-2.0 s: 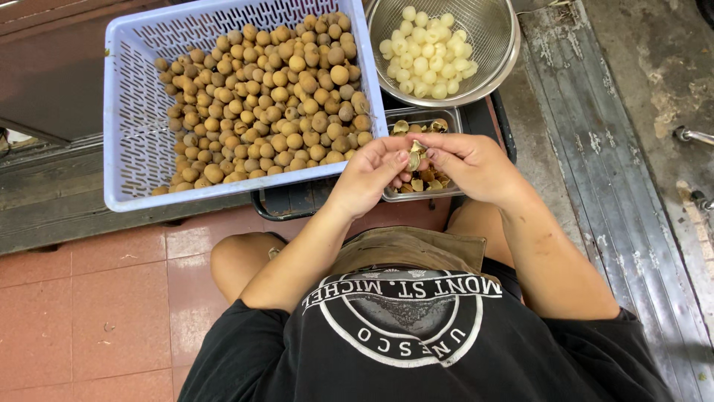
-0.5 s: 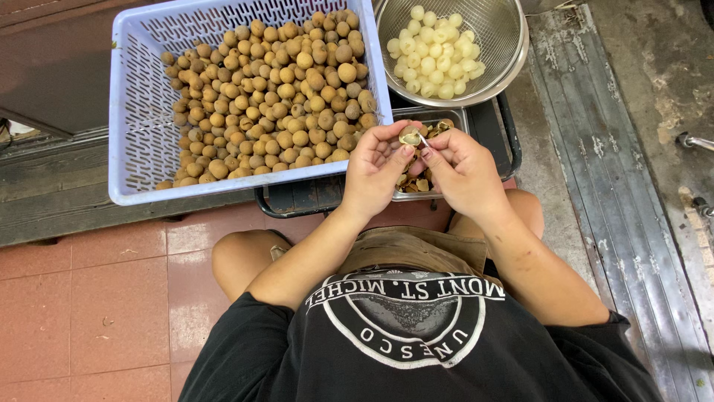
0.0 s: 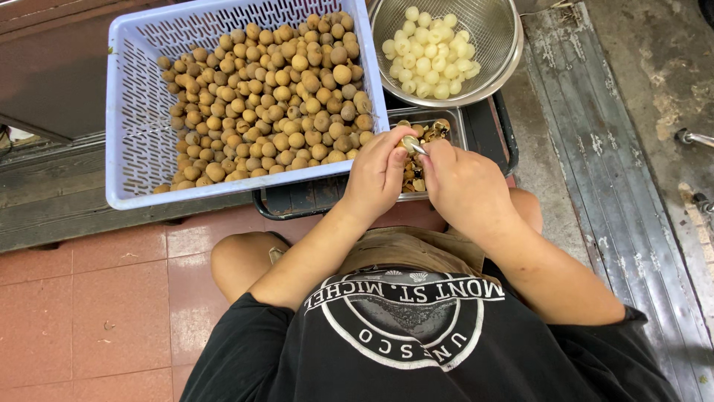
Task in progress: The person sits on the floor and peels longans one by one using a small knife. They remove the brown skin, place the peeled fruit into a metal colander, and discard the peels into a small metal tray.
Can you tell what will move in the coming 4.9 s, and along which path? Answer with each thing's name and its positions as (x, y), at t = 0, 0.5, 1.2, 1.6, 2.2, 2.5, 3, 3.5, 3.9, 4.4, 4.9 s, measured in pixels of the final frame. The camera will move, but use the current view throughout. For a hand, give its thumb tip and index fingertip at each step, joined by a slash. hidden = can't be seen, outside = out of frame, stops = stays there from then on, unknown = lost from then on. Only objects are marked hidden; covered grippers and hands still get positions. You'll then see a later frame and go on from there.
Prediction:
small metal knife: (418, 148) (428, 154) (423, 163) (420, 167) (418, 138) (426, 143) (419, 126) (442, 116) (427, 132) (460, 141) (431, 141)
longan fruit: (408, 144) (413, 149) (414, 161) (413, 171) (403, 136) (414, 147) (404, 124) (402, 135) (403, 137) (407, 130) (405, 123)
left hand: (403, 147)/(410, 134) (401, 136)/(412, 135) (413, 140)/(398, 164) (414, 139)/(405, 170) (401, 111)/(412, 151) (415, 114)/(422, 153) (403, 101)/(394, 143) (405, 141)/(404, 119) (405, 145)/(408, 124) (395, 130)/(411, 121) (396, 130)/(396, 111)
right hand: (422, 160)/(434, 161) (433, 164)/(442, 157) (432, 173)/(431, 159) (427, 169)/(426, 185) (422, 135)/(423, 153) (435, 146)/(436, 164) (428, 128)/(429, 146) (431, 128)/(427, 117) (419, 140)/(418, 132) (440, 137)/(442, 135) (441, 151)/(432, 116)

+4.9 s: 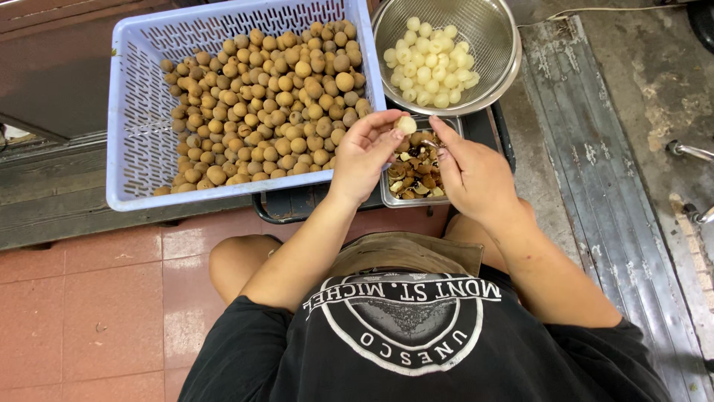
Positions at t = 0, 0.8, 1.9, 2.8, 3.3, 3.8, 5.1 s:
small metal knife: (432, 144) hidden (470, 106) hidden hidden hidden hidden
longan fruit: hidden hidden hidden (397, 144) (402, 138) (402, 140) (416, 154)
left hand: (398, 132)/(397, 114) (402, 130)/(410, 121) (287, 68)/(300, 53) (389, 145)/(407, 127) (395, 140)/(410, 123) (396, 138)/(407, 139) (407, 158)/(425, 148)
right hand: (441, 154)/(433, 119) (429, 142)/(426, 122) (473, 113)/(478, 91) (428, 165)/(403, 131) (432, 152)/(404, 121) (427, 157)/(405, 130) (433, 163)/(419, 147)

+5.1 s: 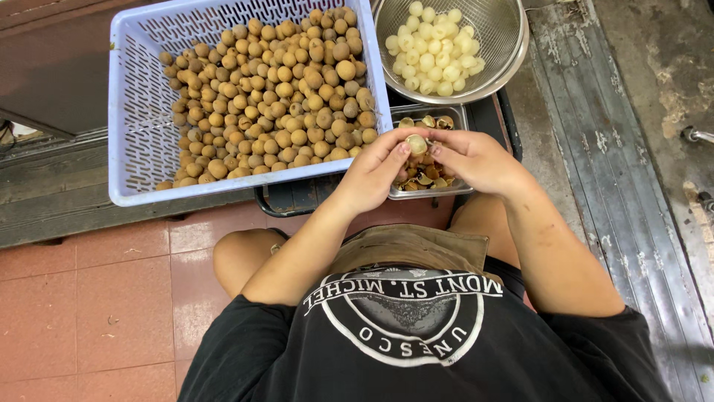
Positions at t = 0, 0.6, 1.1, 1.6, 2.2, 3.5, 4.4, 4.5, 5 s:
small metal knife: hidden (428, 142) (417, 150) (426, 143) (418, 148) (439, 126) (448, 128) (442, 148) (423, 141)
longan fruit: (416, 145) (409, 135) (407, 144) (408, 139) (410, 148) (413, 127) (401, 112) (404, 114) (411, 131)
left hand: (407, 149)/(425, 139) (405, 145)/(409, 117) (401, 146)/(410, 134) (406, 139)/(411, 128) (408, 121)/(399, 157) (406, 137)/(413, 111) (391, 114)/(403, 101) (393, 123)/(400, 102) (408, 142)/(409, 117)
right hand: (434, 154)/(419, 138) (438, 152)/(433, 147) (426, 162)/(428, 152) (429, 153)/(436, 141) (428, 158)/(430, 156) (426, 133)/(425, 119) (437, 137)/(441, 130) (434, 156)/(435, 146) (438, 152)/(430, 116)

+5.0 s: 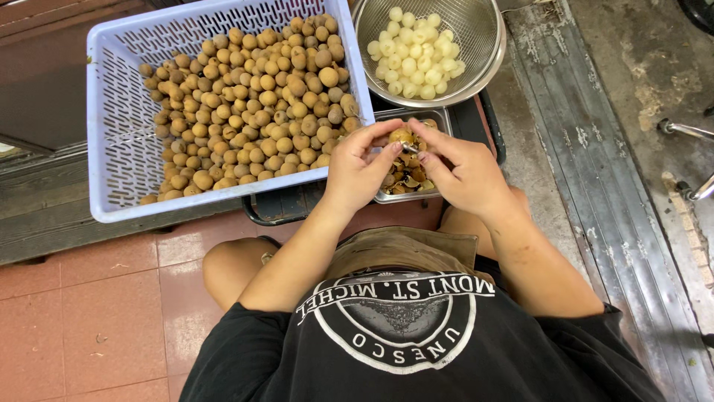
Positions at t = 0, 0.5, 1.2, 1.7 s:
small metal knife: (411, 148) (418, 162) hidden hidden
right hand: (425, 159)/(415, 124) (432, 170)/(419, 159) (433, 158)/(411, 129) (430, 161)/(414, 142)

